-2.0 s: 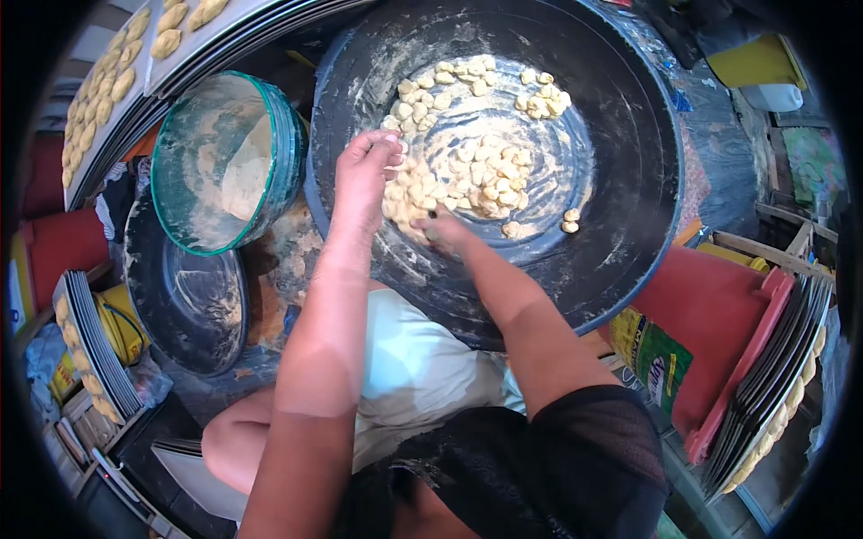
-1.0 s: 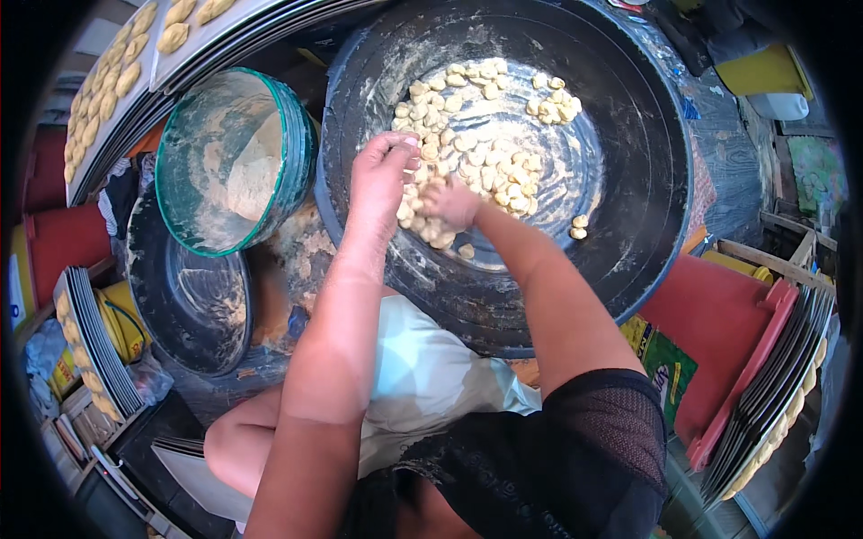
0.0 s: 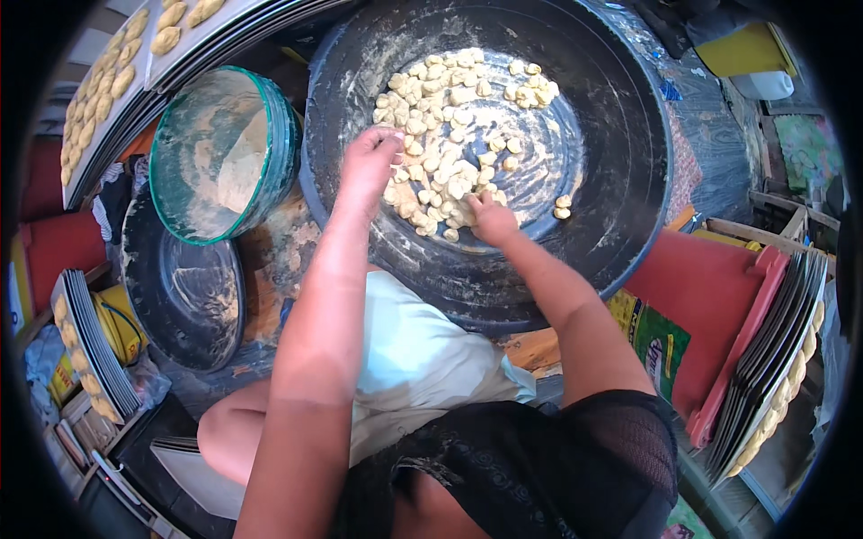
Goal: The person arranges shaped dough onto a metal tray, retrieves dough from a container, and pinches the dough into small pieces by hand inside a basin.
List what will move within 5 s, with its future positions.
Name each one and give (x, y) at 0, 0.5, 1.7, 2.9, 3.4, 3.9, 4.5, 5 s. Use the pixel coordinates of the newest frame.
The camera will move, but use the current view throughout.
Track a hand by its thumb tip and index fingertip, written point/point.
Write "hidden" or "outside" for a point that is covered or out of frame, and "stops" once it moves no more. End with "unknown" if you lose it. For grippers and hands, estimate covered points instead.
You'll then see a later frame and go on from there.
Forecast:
small pale dough pieces: (452, 182) (433, 177) (442, 153) (428, 150) (416, 141) (414, 147) (433, 157) (474, 200)
left hand: (400, 139)/(404, 137) (399, 141)/(400, 140) (428, 131)/(434, 125) (412, 127)/(426, 125) (402, 137)/(412, 110) (403, 136)/(398, 105) (386, 102)/(400, 107) (426, 130)/(426, 136)
right hand: (470, 233)/(477, 198) (450, 203)/(445, 172) (463, 154)/(448, 126) (454, 115)/(459, 86) (450, 113)/(453, 90) (426, 127)/(420, 112) (455, 136)/(475, 105) (490, 195)/(492, 185)

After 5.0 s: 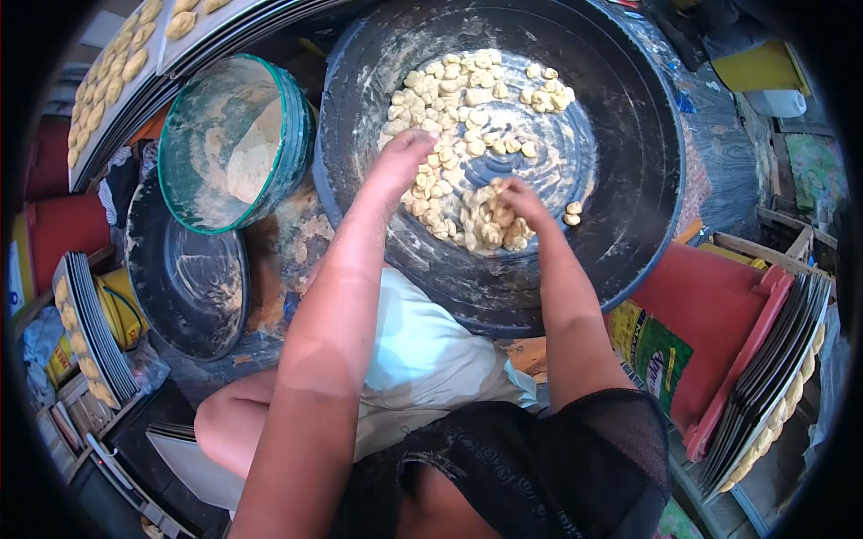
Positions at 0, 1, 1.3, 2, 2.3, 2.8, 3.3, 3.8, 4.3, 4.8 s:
small pale dough pieces: (479, 202) (446, 173) (419, 160) (462, 155) (422, 141) (429, 157) (437, 137) (435, 135) stops
left hand: (434, 132)/(433, 137) (403, 122)/(398, 111) (374, 122)/(375, 118) (408, 122)/(410, 120) (437, 139)/(427, 131) (428, 119)/(417, 104) (418, 115)/(424, 118) (425, 119)/(429, 112) (422, 115)/(427, 113) (399, 124)/(378, 105)
right hand: (495, 198)/(497, 188) (439, 173)/(460, 161) (406, 170)/(391, 183) (483, 181)/(505, 155) (424, 169)/(425, 136) (419, 157)/(415, 127) (432, 143)/(445, 119) (443, 141)/(449, 120) (465, 99)/(479, 76) (464, 111)/(460, 112)

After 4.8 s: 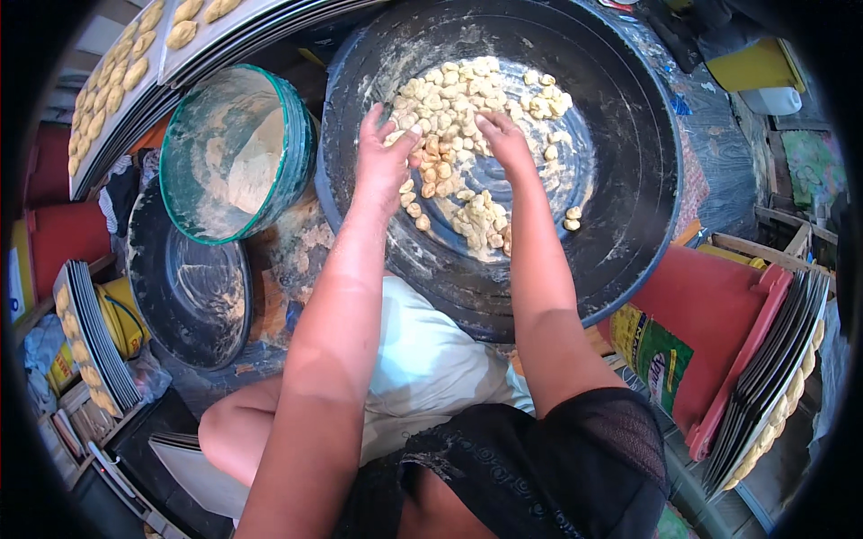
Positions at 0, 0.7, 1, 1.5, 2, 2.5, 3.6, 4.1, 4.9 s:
small pale dough pieces: (442, 141) (463, 113) (444, 132) (456, 139) (444, 177) (451, 160) (479, 100) stops
large pale dough clump: hidden hidden hidden hidden hidden hidden (465, 180) (454, 166) (457, 174)
left hand: (414, 130)/(393, 110) (417, 122)/(420, 123) (408, 128)/(408, 128) (428, 132)/(425, 128) (411, 125)/(413, 123) (455, 143)/(460, 140) (443, 133)/(435, 132) (448, 139)/(472, 125) (448, 131)/(463, 138)
right hand: (477, 117)/(472, 118) (446, 114)/(467, 86) (409, 198)/(398, 175) (454, 153)/(470, 125) (435, 201)/(437, 206) (463, 160)/(465, 138) (466, 191)/(478, 166) (474, 144)/(471, 124) (476, 124)/(464, 121)

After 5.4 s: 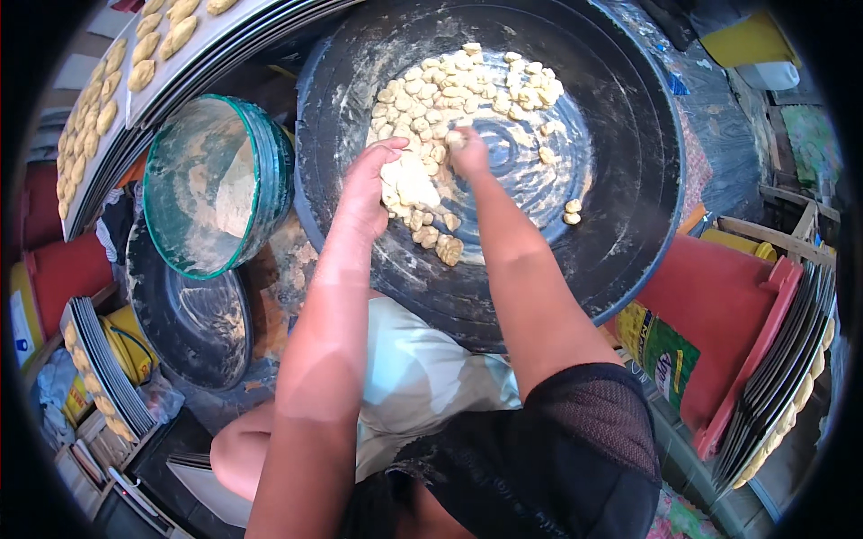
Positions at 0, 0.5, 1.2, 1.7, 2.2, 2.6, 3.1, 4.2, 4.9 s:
large pale dough clump: (410, 182) (389, 180) (422, 252) (423, 292) (414, 264) (433, 257) (418, 245) (410, 263) (403, 250)
left hand: (392, 150)/(404, 143) (368, 155)/(380, 129) (405, 242)/(422, 208) (414, 273)/(438, 240) (403, 258)/(414, 210) (448, 285)/(445, 229) (425, 258)/(406, 217) (403, 222)/(429, 215) (367, 200)/(420, 210)
right hand: (453, 141)/(455, 128) (395, 185)/(385, 164) (476, 197)/(469, 184) (579, 209)/(610, 153) (491, 253)/(481, 227) (486, 212)/(481, 201) (521, 202)/(513, 179) (443, 239)/(433, 193) (476, 193)/(478, 149)

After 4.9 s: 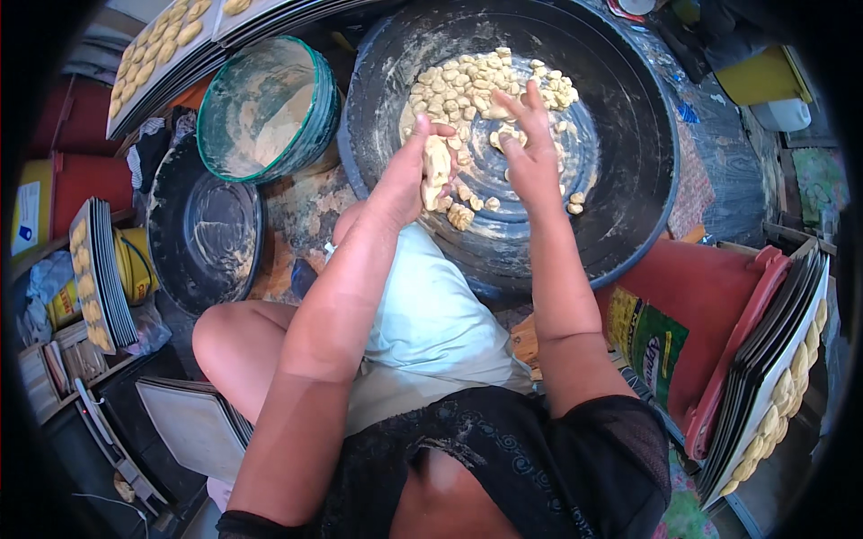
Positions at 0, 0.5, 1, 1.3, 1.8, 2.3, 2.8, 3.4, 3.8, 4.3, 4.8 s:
small pale dough pieces: (472, 90) (472, 90) (472, 90) (472, 90) (467, 137) (461, 128) (445, 122) (460, 115) (447, 117) (445, 129) (439, 129)
large pale dough clump: (437, 166) (461, 156) (440, 151) (432, 158) hidden hidden hidden hidden hidden hidden hidden
left hand: (419, 115)/(457, 141) (460, 146)/(464, 146) (442, 138)/(444, 134) (453, 136)/(441, 124) (434, 81)/(438, 90) (450, 114)/(450, 108) (434, 97)/(438, 99) (453, 102)/(445, 101) (447, 100)/(445, 109) (445, 105)/(454, 99) (449, 120)/(452, 110)
right hand: (503, 126)/(508, 93) (494, 128)/(485, 121) (564, 117)/(557, 104) (517, 108)/(502, 108) (458, 214)/(471, 203) (485, 124)/(487, 117) (502, 113)/(507, 98) (487, 104)/(477, 93) (502, 100)/(491, 85) (456, 135)/(458, 113) (498, 109)/(489, 103)

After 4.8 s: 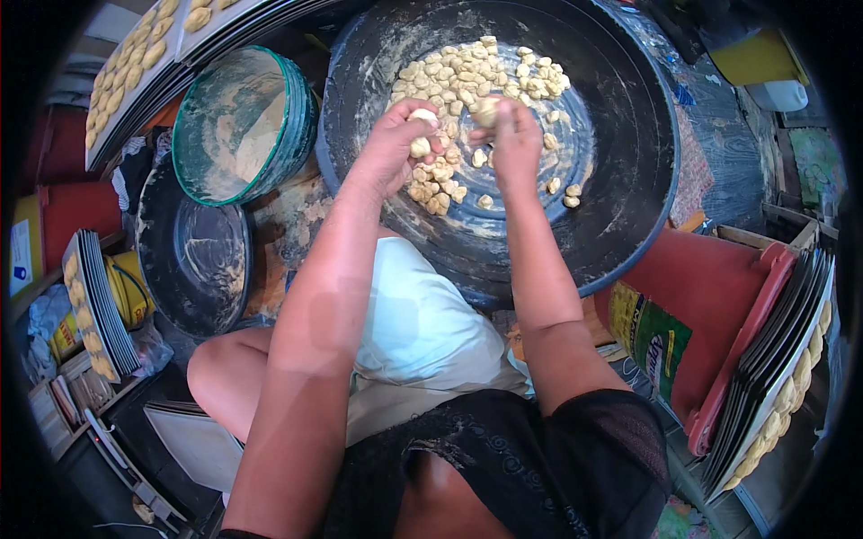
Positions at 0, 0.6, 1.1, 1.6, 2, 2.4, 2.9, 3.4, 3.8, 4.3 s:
small pale dough pieces: (423, 132) (457, 111) (444, 81) (472, 93) (410, 116) (392, 76) (408, 123) (394, 72) (379, 65) (369, 64)
left hand: (434, 123)/(437, 112) (417, 115)/(411, 117) (392, 118)/(373, 113) (388, 120)/(370, 116) (410, 126)/(403, 134) (402, 117)/(409, 114) (390, 116)/(390, 108) (397, 90)/(410, 96) (419, 116)/(411, 91) (399, 114)/(397, 91)
right hand: (487, 107)/(476, 100) (503, 167)/(520, 190) (456, 103)/(426, 100) (508, 113)/(534, 118) (424, 155)/(416, 137) (430, 116)/(426, 94) (417, 179)/(416, 157) (442, 116)/(446, 101) (442, 113)/(454, 88) (458, 108)/(456, 92)

